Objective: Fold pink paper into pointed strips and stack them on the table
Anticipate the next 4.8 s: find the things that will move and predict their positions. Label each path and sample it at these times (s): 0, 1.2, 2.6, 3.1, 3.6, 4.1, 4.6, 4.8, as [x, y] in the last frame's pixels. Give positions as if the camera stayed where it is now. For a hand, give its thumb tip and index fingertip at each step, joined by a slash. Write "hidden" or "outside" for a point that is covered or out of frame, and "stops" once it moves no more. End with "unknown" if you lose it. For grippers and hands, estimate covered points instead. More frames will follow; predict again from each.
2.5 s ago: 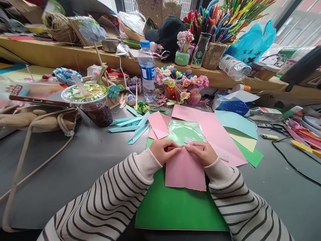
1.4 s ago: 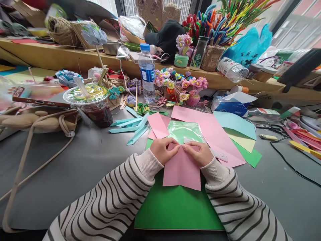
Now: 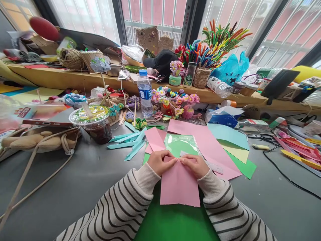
pink paper piece with lengthwise crease: [180, 184] [180, 179] [180, 176] [180, 171] stops
right hand: [181, 159]/[179, 164] [181, 157]/[179, 160] [182, 154]/[181, 159] stops

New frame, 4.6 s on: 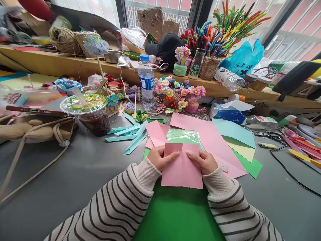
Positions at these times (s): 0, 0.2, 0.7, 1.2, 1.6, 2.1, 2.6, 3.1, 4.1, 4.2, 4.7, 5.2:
pink paper piece with lengthwise crease: [182, 166] [182, 166] [183, 163] [182, 161] [182, 161] [183, 158] [182, 156] [182, 152] stops
left hand: [180, 154]/[175, 158] [180, 153]/[173, 159] [180, 155]/[171, 162] [179, 153]/[172, 159] [179, 154]/[168, 162] [180, 155]/[175, 159] [179, 154]/[174, 157] [179, 153]/[176, 155] [181, 155]/[177, 159] stops

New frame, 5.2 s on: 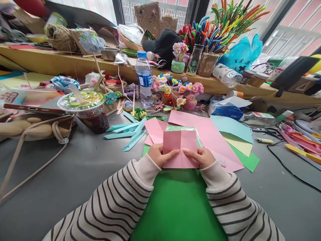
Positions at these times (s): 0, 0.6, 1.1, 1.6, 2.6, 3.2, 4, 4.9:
pink paper piece with lengthwise crease: [181, 149] [181, 146] [181, 145] [181, 141] [180, 138] stops

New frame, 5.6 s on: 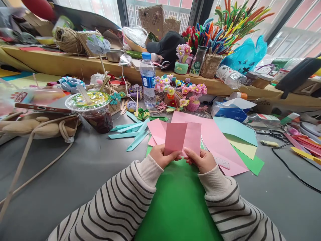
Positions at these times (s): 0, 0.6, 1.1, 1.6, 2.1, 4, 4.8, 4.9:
pink paper piece with lengthwise crease: [192, 140] [190, 137] [192, 133] [191, 133] [181, 147] [187, 174] stops
left hand: [182, 152]/[179, 153] [182, 152]/[179, 159] [180, 147]/[179, 156] [175, 140]/[180, 152] [179, 146]/[178, 155] unknown
right hand: [185, 149]/[186, 155] [184, 148]/[185, 154] [188, 145]/[187, 151] [192, 147]/[191, 155] [189, 152]/[187, 143] [188, 155]/[185, 156] stops

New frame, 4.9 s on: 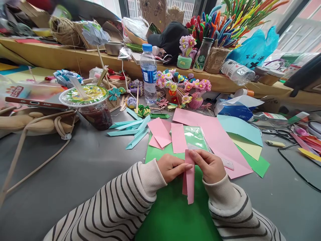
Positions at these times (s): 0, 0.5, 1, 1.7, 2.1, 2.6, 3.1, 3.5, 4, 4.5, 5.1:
pink paper piece with lengthwise crease: [190, 176] [191, 175] [189, 168] [185, 159] [184, 157] [184, 157] [187, 168] [189, 175] [188, 173] [188, 179] [187, 176]
left hand: [192, 165]/[183, 180] [192, 166]/[188, 168] [189, 158]/[186, 161] [184, 151]/[182, 156] [183, 148]/[180, 154] [182, 148]/[180, 155] [187, 156]/[183, 161] [191, 164]/[188, 168] [186, 155]/[184, 160] [185, 153]/[182, 157] [184, 153]/[180, 157]
right hand: [191, 153]/[187, 156] [191, 152]/[188, 156] [189, 153]/[188, 159] [187, 154]/[186, 155] [184, 157]/[188, 164] [183, 157]/[190, 165] [189, 155]/[191, 162] [193, 152]/[194, 159] [190, 153]/[189, 159] [185, 158]/[187, 164] [184, 158]/[185, 167]

